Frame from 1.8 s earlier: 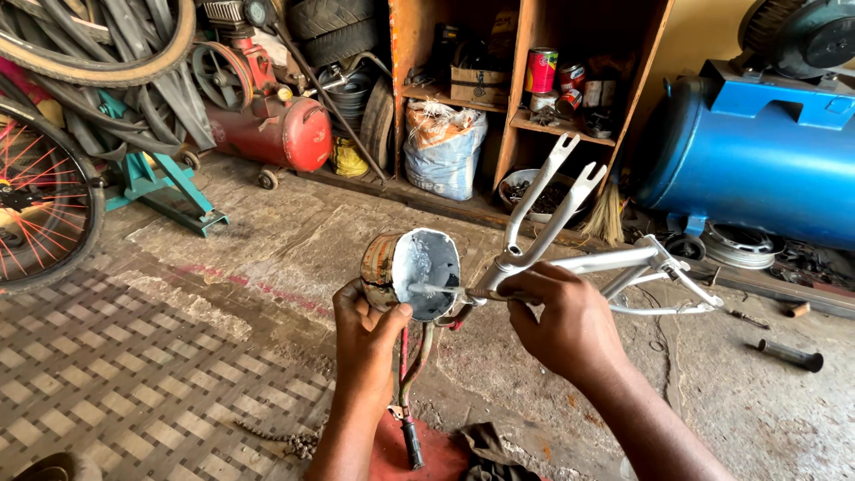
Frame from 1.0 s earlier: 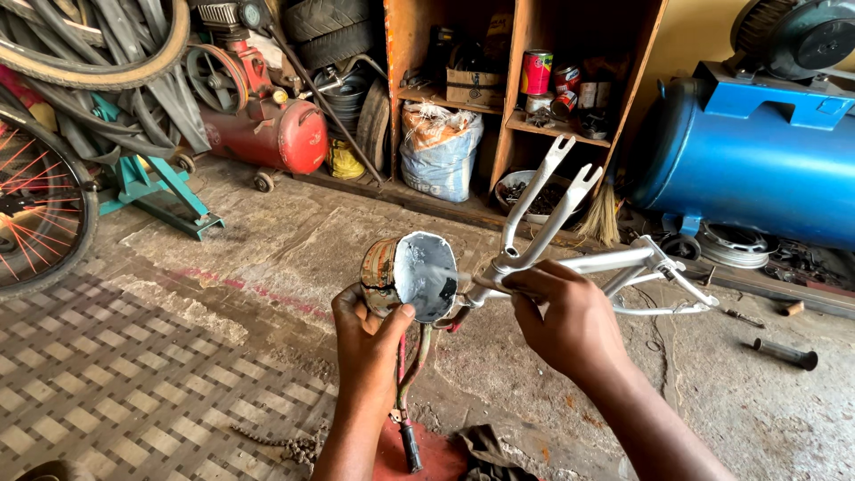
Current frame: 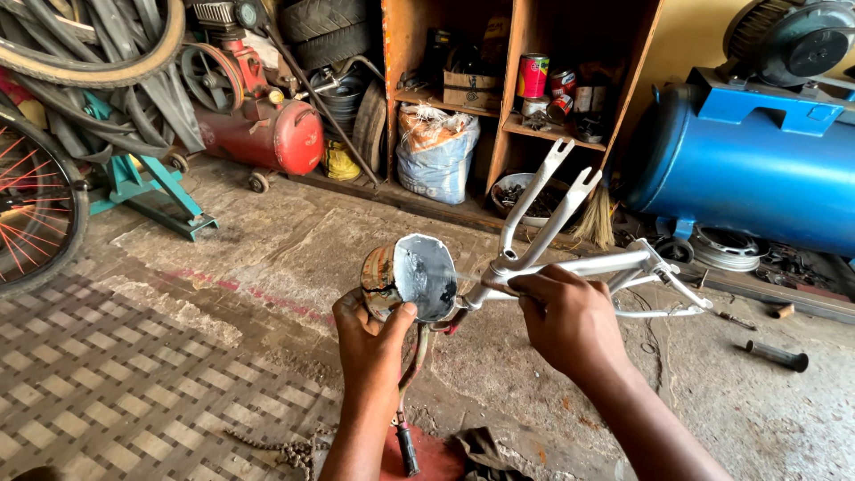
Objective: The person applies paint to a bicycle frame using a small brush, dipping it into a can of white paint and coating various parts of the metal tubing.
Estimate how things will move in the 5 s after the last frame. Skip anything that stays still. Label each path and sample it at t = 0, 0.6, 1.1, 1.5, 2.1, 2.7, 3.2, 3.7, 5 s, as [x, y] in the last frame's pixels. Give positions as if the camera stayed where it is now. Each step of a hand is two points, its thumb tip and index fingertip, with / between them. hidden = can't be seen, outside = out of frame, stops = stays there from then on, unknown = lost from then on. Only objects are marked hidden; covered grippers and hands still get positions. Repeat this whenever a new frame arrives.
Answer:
white toothbrush: [486, 283] [483, 282] [479, 285] [513, 334] [487, 360] [484, 328] [483, 328] [483, 340] [489, 325]
left hand: [408, 307]/[373, 288] [408, 307]/[375, 288] [405, 306]/[372, 290] [407, 296]/[378, 290] [398, 286]/[377, 293] stops
right hand: [522, 297]/[513, 285] [520, 296]/[511, 283] [516, 300]/[508, 285] [518, 370]/[516, 361] [502, 385]/[503, 374] [495, 348]/[491, 331] [493, 351]/[489, 335] [495, 366]/[490, 347] [500, 344]/[491, 323]

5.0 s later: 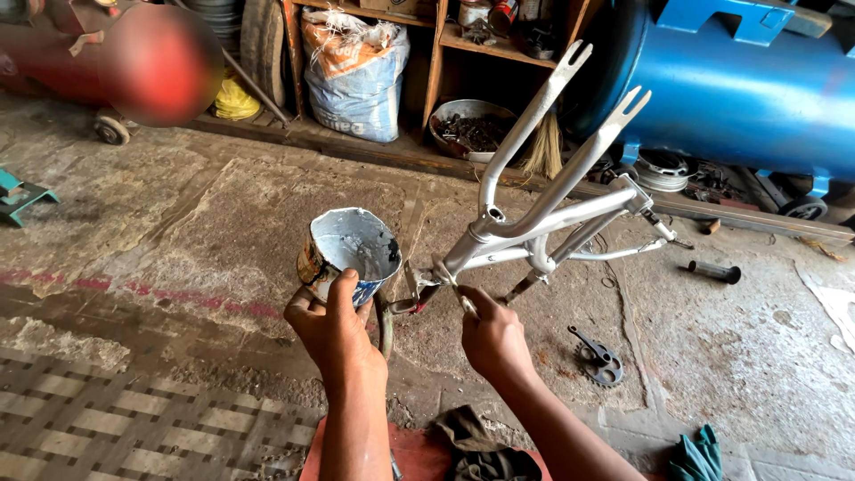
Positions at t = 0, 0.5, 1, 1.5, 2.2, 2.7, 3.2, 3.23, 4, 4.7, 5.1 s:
white toothbrush: [460, 294] [445, 301] [467, 319] [454, 319] [436, 334] [419, 338] [400, 340] [399, 339] [410, 348] [460, 330] [489, 316]
right hand: [477, 316]/[460, 291] [468, 329]/[452, 303] [483, 349]/[473, 328] [480, 339]/[465, 322] [454, 355]/[444, 336] [437, 359]/[427, 340] [422, 369]/[413, 348] [421, 368]/[414, 348] [429, 367]/[418, 345] [487, 329]/[480, 328] [503, 331]/[496, 321]

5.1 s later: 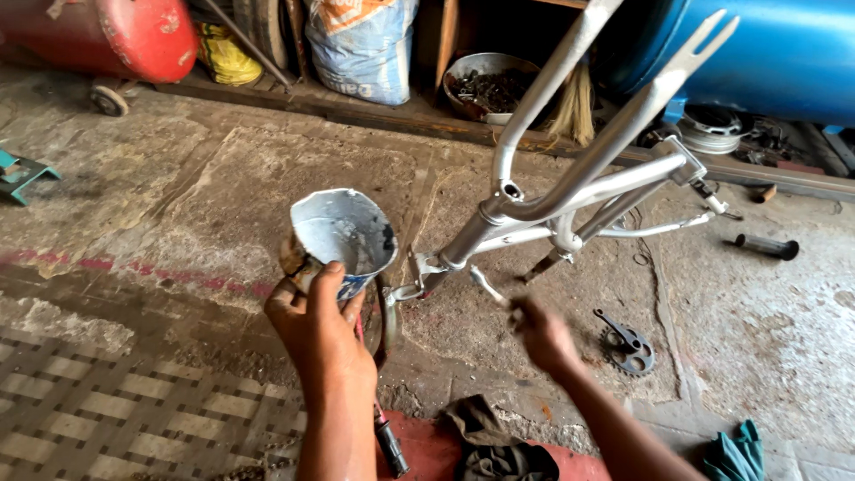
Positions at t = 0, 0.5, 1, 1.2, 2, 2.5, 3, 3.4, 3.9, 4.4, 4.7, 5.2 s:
white toothbrush: [498, 297] [438, 307] [432, 317] [425, 328] [450, 310] [435, 306] [425, 306] [439, 332] [441, 322] [443, 300] [439, 293] [455, 293]
left hand: [330, 266]/[304, 273] [319, 268]/[307, 271] [312, 268]/[304, 273] [312, 269]/[297, 273] [314, 268]/[300, 267] [319, 267]/[301, 272] [316, 266]/[300, 271] [318, 266]/[296, 272] [321, 264]/[298, 270] stops
right hand: [513, 313]/[505, 302] [440, 329]/[444, 306] [420, 345]/[432, 322] [422, 358]/[431, 332] [490, 303]/[465, 305] [476, 303]/[455, 302] [457, 315]/[436, 308] [445, 358]/[440, 341] [476, 317]/[458, 318] [478, 291]/[462, 296] [472, 283]/[456, 288] [482, 284]/[472, 287]

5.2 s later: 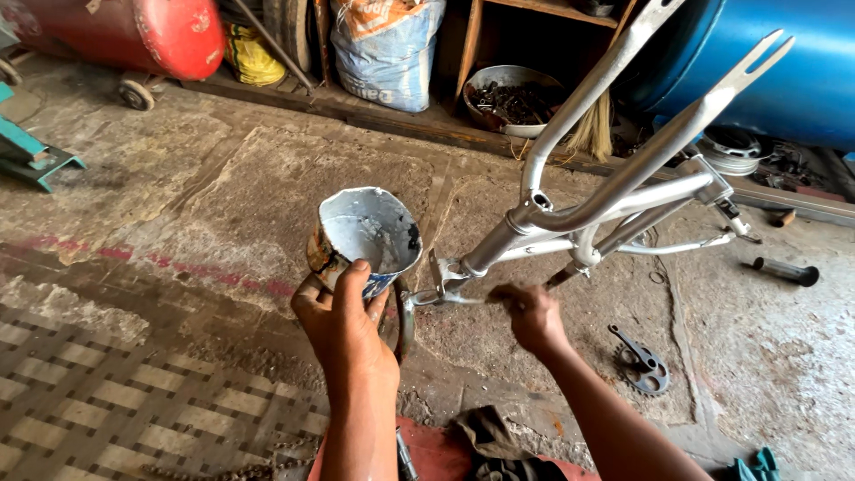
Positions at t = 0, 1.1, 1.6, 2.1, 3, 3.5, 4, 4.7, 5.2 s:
worn can of white paint: [366, 237] [440, 283] [484, 322] [500, 327] outside [334, 429] [281, 372] [288, 335] [293, 327]
white toothbrush: [474, 301] [603, 215] [572, 324] [612, 346] outside [523, 326] [444, 331] [441, 321] [418, 322]
left hand: [357, 265]/[328, 268] [395, 313]/[400, 297] [470, 392]/[410, 320] [493, 416]/[418, 343] outside outside/[281, 449] [256, 415]/[254, 389] [270, 370]/[260, 354] [280, 361]/[250, 349]
right hand: [502, 294]/[492, 296] [630, 273]/[611, 265] [652, 328]/[621, 310] [679, 366]/[652, 340] outside [571, 382]/[546, 358] [472, 350]/[461, 336] [472, 330]/[455, 327] [443, 341]/[423, 330]

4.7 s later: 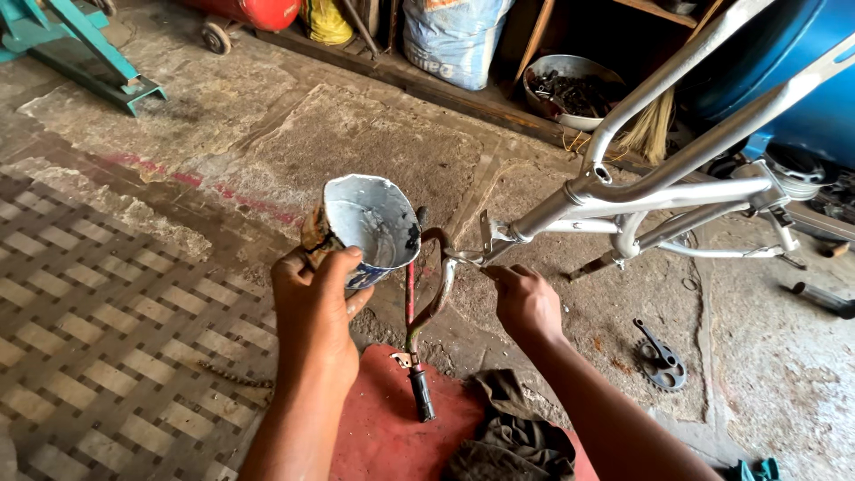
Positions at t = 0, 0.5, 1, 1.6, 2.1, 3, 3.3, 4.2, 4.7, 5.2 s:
white toothbrush: [476, 266] [457, 262] [454, 271] [470, 315] [458, 307] [427, 340] [426, 352] [441, 359] [399, 336] [496, 438]
silver bicycle frame with fork and handlebar: [631, 202] [631, 202] [631, 202] [631, 202] [631, 202] [631, 202] [631, 202] [631, 202] [639, 219] [620, 415]
left hand: [351, 249]/[338, 243] [357, 247]/[325, 242] [353, 243]/[321, 236] [357, 243]/[325, 238] [363, 245]/[333, 241] [359, 242]/[325, 236] [358, 242]/[324, 236] [353, 239]/[323, 234] [346, 239]/[314, 232] [347, 267]/[339, 253]
right hand: [503, 277]/[487, 274] [477, 281]/[459, 271] [478, 291]/[462, 281] [487, 320]/[478, 309] [483, 309]/[470, 306] [458, 352]/[440, 343] [453, 357]/[435, 355] [440, 389]/[440, 371] [396, 354]/[393, 345] [566, 421]/[563, 415]

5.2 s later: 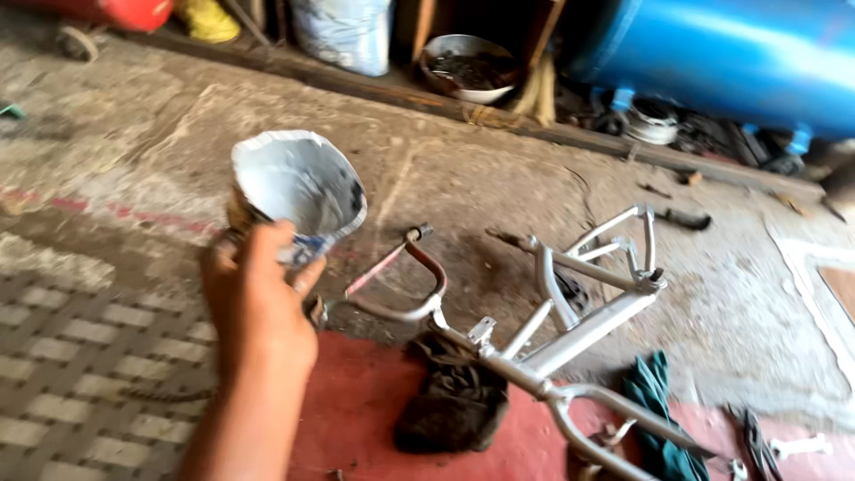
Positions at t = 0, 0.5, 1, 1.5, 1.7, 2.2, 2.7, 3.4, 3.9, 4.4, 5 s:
worn can of white paint: [297, 194] [317, 168] [382, 164] [397, 177] [404, 187] [352, 210] [337, 192] [356, 201] [425, 182] [408, 181] [397, 190]
white toothbrush: [456, 393] [560, 464] [549, 448] [535, 270] [557, 154] [439, 245] [442, 215] [437, 151] [498, 89] [480, 79] [438, 192]
left hand: [274, 233]/[265, 226] [284, 202]/[284, 173] [350, 193]/[345, 171] [355, 209]/[353, 200] [357, 224]/[349, 195] [332, 265]/[290, 194] [326, 232]/[277, 192] [340, 223]/[319, 214] [403, 198]/[388, 189] [385, 199]/[382, 188] [384, 210]/[360, 186]
right hand: [513, 362]/[509, 358] [570, 458]/[565, 456] outside [552, 315]/[545, 315] [600, 210]/[590, 185] [471, 256]/[465, 239] [466, 230]/[459, 221] [457, 183]/[449, 184] [514, 136]/[511, 131] [498, 127]/[496, 126] [462, 211]/[456, 199]

